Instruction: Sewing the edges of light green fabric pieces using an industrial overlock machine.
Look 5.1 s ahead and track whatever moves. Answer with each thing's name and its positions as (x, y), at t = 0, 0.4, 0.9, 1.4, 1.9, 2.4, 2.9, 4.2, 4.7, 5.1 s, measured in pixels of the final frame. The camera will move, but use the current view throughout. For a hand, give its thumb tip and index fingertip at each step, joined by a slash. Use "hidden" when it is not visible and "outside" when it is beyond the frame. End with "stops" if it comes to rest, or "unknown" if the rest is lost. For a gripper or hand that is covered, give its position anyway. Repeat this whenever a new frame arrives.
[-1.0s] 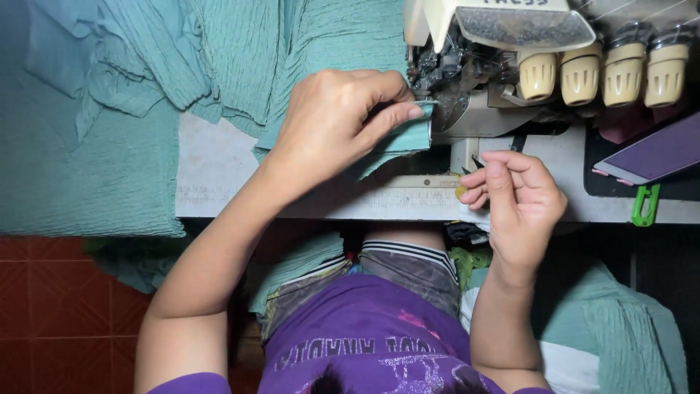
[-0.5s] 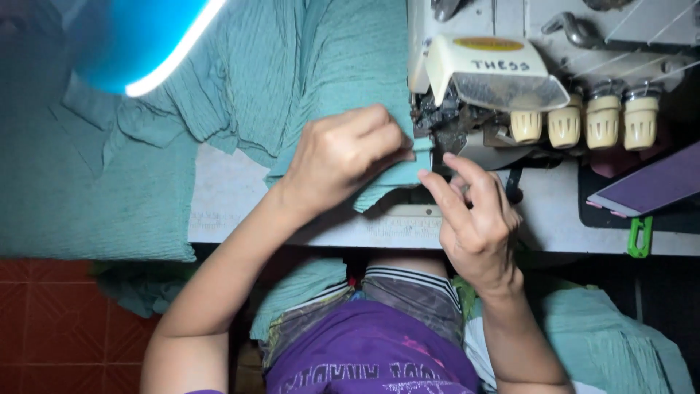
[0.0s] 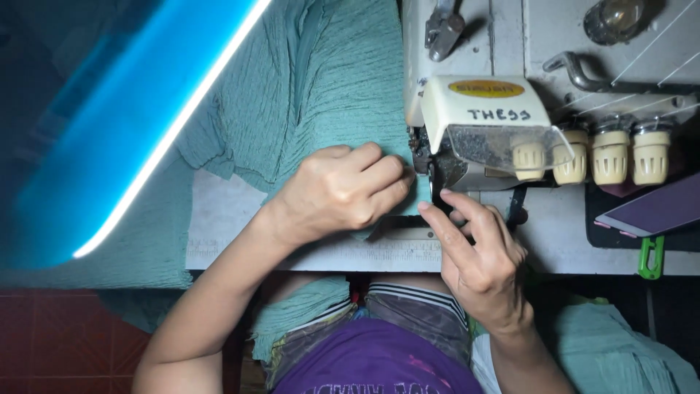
light green fabric panel with folded band: (363, 118) (360, 113) (357, 136) (352, 99) stops
light green crinkled fabric panel: (120, 252) (120, 252) (120, 252) (120, 252) (17, 249) (29, 250) (249, 248) (355, 223) stops
small light green fabric strip: hidden hidden hidden hidden hidden hidden hidden (304, 305) (308, 306) (294, 322)
left hand: (408, 169)/(392, 185) (403, 165)/(402, 170) (392, 146)/(398, 112) (251, 138)/(246, 111) (160, 261)/(135, 269) (59, 262)/(57, 261) outside/(273, 357) (284, 335)/(282, 326) (310, 337)/(298, 314) (287, 338)/(297, 325)
right hand: (463, 214)/(424, 203) (465, 215)/(424, 204) (467, 199)/(426, 186) (397, 280)/(387, 277) (287, 320)/(268, 324) (109, 256)/(117, 251) (300, 176)/(279, 147) (340, 293)/(338, 287) (333, 309)/(336, 305) (316, 330)/(313, 307)

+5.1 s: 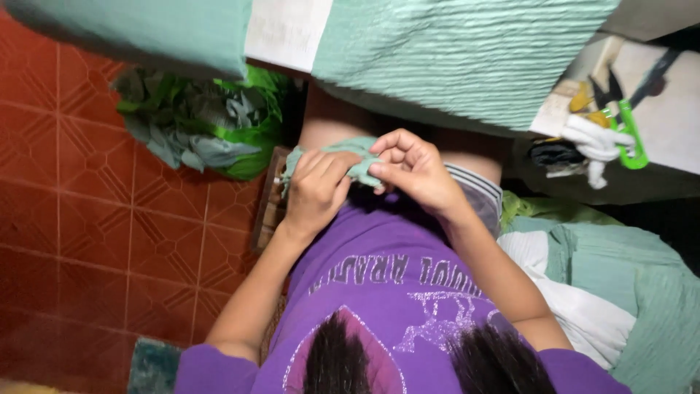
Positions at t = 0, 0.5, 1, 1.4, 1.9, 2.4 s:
light green crinkled fabric panel: (448, 57) (448, 57) (448, 57) (448, 57) (467, 80) (478, 90)
small light green fabric strip: (352, 156) (414, 65) outside (658, 0) outside outside
left hand: (343, 171)/(358, 158) (432, 83)/outside outside outside outside outside
right hand: (374, 170)/(374, 148) (455, 138)/(430, 127) outside (658, 17)/(620, 47) (521, 73)/(531, 49) (511, 83)/(524, 45)

